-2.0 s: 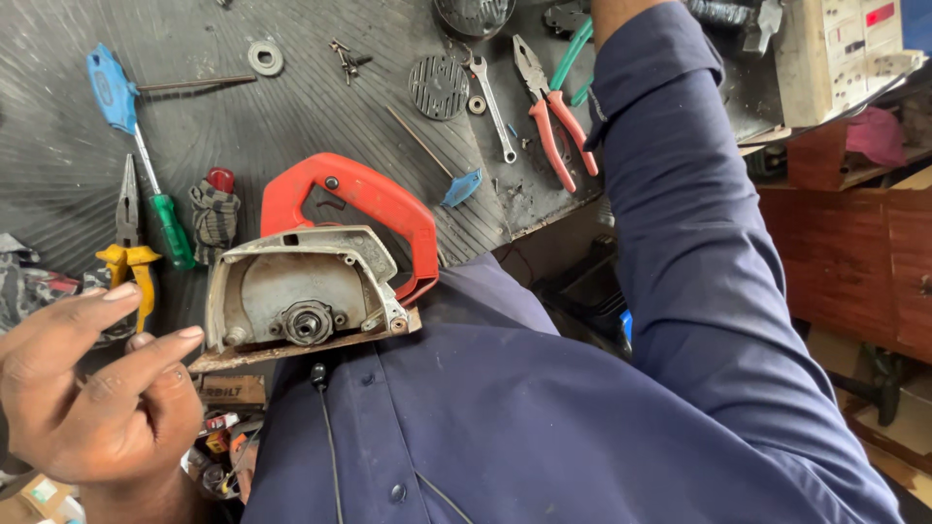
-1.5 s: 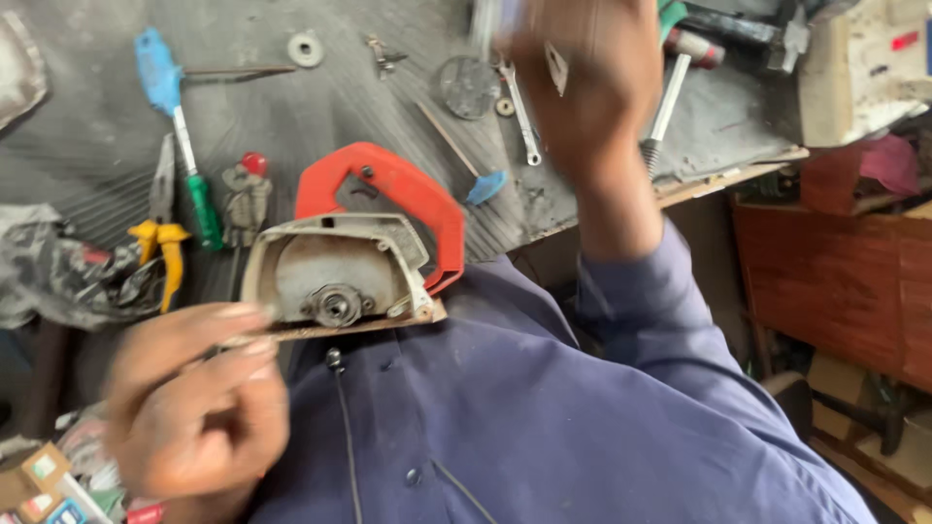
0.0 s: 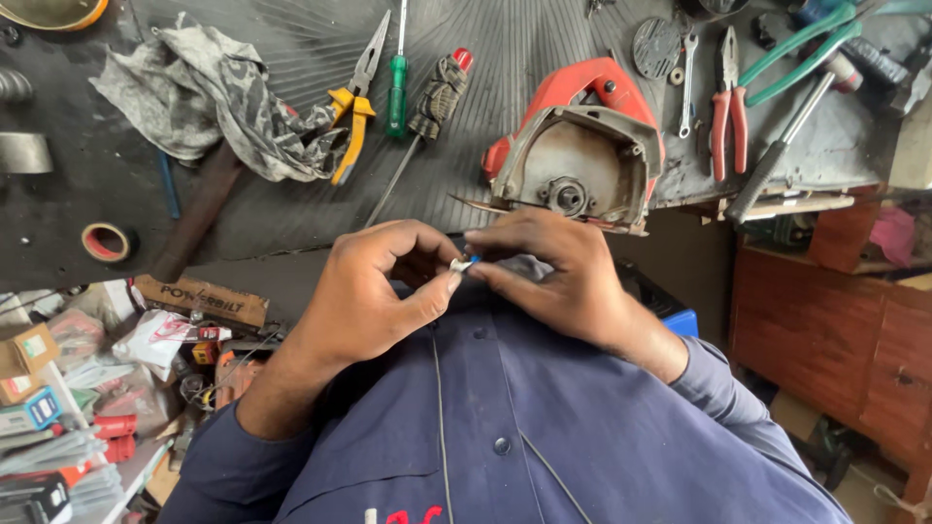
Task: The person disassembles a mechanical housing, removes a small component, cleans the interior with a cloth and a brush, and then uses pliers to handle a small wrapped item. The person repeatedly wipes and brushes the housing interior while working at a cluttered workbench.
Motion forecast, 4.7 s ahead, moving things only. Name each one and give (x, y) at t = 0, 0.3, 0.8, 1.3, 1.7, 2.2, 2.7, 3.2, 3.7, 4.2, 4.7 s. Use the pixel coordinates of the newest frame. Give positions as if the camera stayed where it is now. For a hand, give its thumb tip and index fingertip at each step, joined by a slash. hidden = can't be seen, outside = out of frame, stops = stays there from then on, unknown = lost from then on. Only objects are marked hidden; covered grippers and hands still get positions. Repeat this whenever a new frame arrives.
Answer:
small blue and white tube: (463, 265) (437, 253) (453, 264) (478, 278) (473, 270) (481, 265) (471, 268) (485, 271) (485, 305) (485, 308) (484, 291)
yellow-handled long-nose pliers: (354, 95) (354, 95) (354, 95) (354, 95) (349, 103) (378, 247) (384, 254) (406, 263) (400, 296) stops
left hand: (453, 279)/(451, 261) (428, 266)/(428, 245) (415, 244)/(411, 233) (369, 170)/(306, 90) (339, 149)/(332, 116) (366, 263)/(373, 186) (363, 255)/(364, 205) (389, 277)/(395, 225) (386, 292)/(382, 266) (399, 293)/(389, 264) (399, 283)/(385, 274)
right hand: (483, 274)/(479, 240) (449, 267)/(447, 249) (466, 283)/(463, 266) (486, 298)/(478, 281) (478, 293)/(467, 273) (483, 289)/(476, 267) (477, 288)/(475, 275) (487, 285)/(498, 287) (482, 316)/(499, 313) (486, 318)/(505, 316) (483, 300)/(503, 304)

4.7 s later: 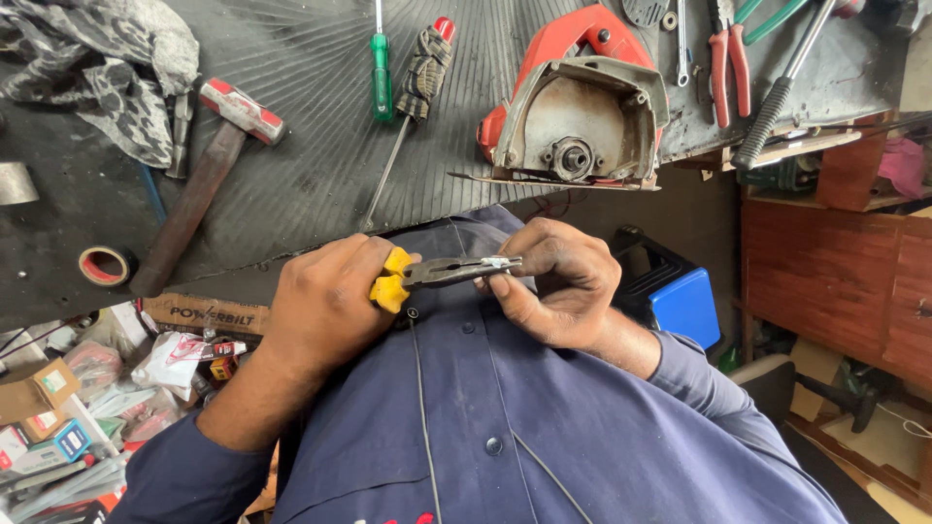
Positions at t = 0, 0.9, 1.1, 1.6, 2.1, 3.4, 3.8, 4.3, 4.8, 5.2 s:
small blue and white tube: (495, 263) (491, 257) (465, 276) (476, 283) (676, 186) (669, 131) (672, 131) (674, 132) (675, 131) (659, 156)
yellow-handled long-nose pliers: (403, 277) (310, 183) (321, 182) stops
left hand: (407, 268)/(391, 259) (323, 219)/(306, 158) (378, 283)/(423, 227) (385, 326)/(464, 272) (526, 256)/(531, 165) (563, 251)/(534, 151) (549, 248)/(523, 152) (545, 258)/(533, 159) (532, 218)/(499, 132) (649, 185)/(644, 135)
right hand: (495, 273)/(516, 275) (509, 264)/(493, 264) (489, 265)/(470, 274) (494, 262)/(480, 284) (707, 188)/(668, 186) (694, 134)/(673, 115) (699, 133)/(678, 117) (700, 136)/(679, 119) (699, 134)/(679, 114) (670, 163)/(662, 140)

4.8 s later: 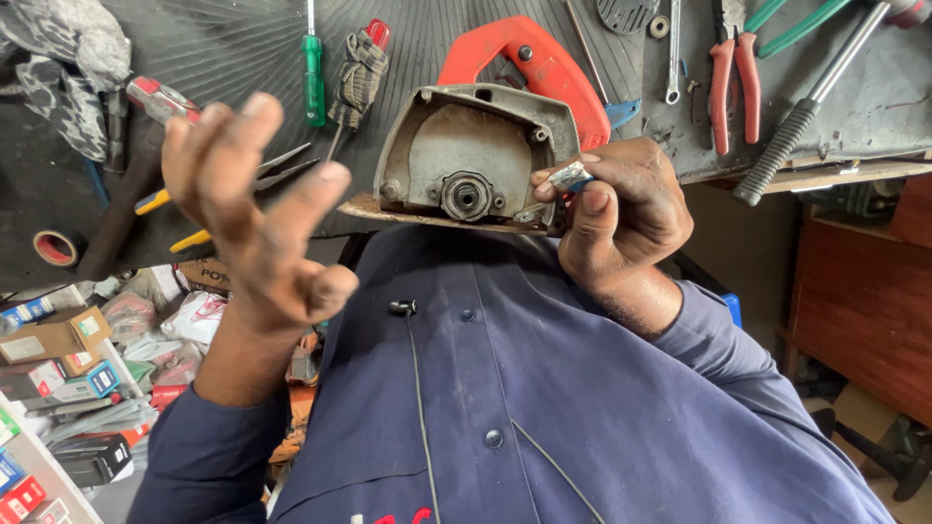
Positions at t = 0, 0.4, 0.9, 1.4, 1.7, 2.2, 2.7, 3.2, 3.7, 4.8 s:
small blue and white tube: (571, 178) (537, 208) (510, 221) (566, 206) (551, 234) (509, 239) (502, 236) (505, 233) (519, 221) (412, 249)
yellow-handled long-nose pliers: (218, 196) (218, 196) (218, 196) (218, 196) (218, 196) (218, 196) (218, 196) (218, 196) (218, 196) (304, 273)
left hand: (357, 273)/(343, 169) (485, 252)/(452, 200) (496, 231)/(479, 211) (349, 201)/(298, 143) (331, 208)/(297, 163) (493, 260)/(475, 229) (491, 245)/(473, 232) (493, 229)/(478, 220) (471, 234)/(475, 199) (312, 301)/(298, 261)
right hand: (592, 185)/(582, 155) (546, 219)/(545, 190) (519, 234)/(518, 207) (567, 215)/(558, 205) (543, 235)/(547, 224) (520, 240)/(518, 223) (512, 243)/(514, 222) (509, 248)/(517, 222) (527, 239)/(521, 206) (444, 271)/(431, 251)

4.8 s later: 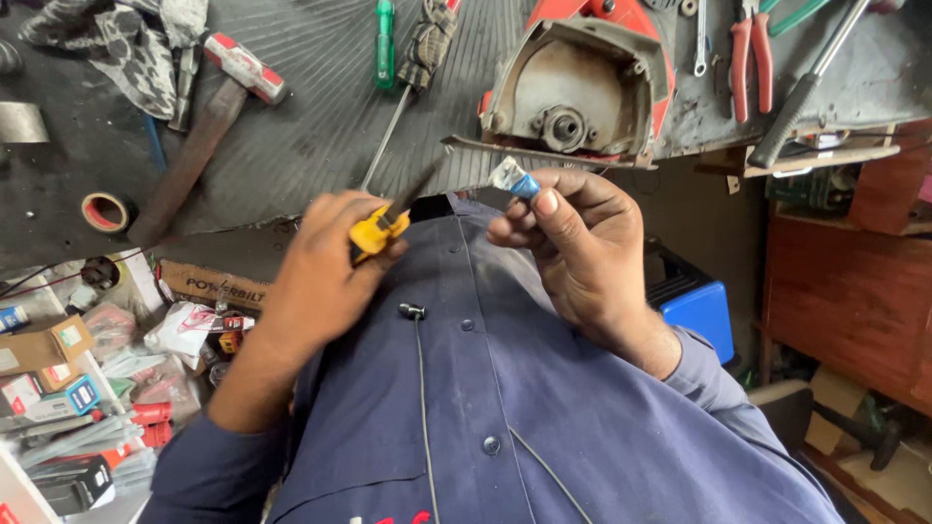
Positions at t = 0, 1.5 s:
small blue and white tube: (515, 179) (451, 247)
yellow-handled long-nose pliers: (386, 221) (382, 287)
left hand: (394, 248)/(384, 207) (381, 317)/(387, 255)
right hand: (550, 196)/(532, 182) (463, 267)/(464, 256)

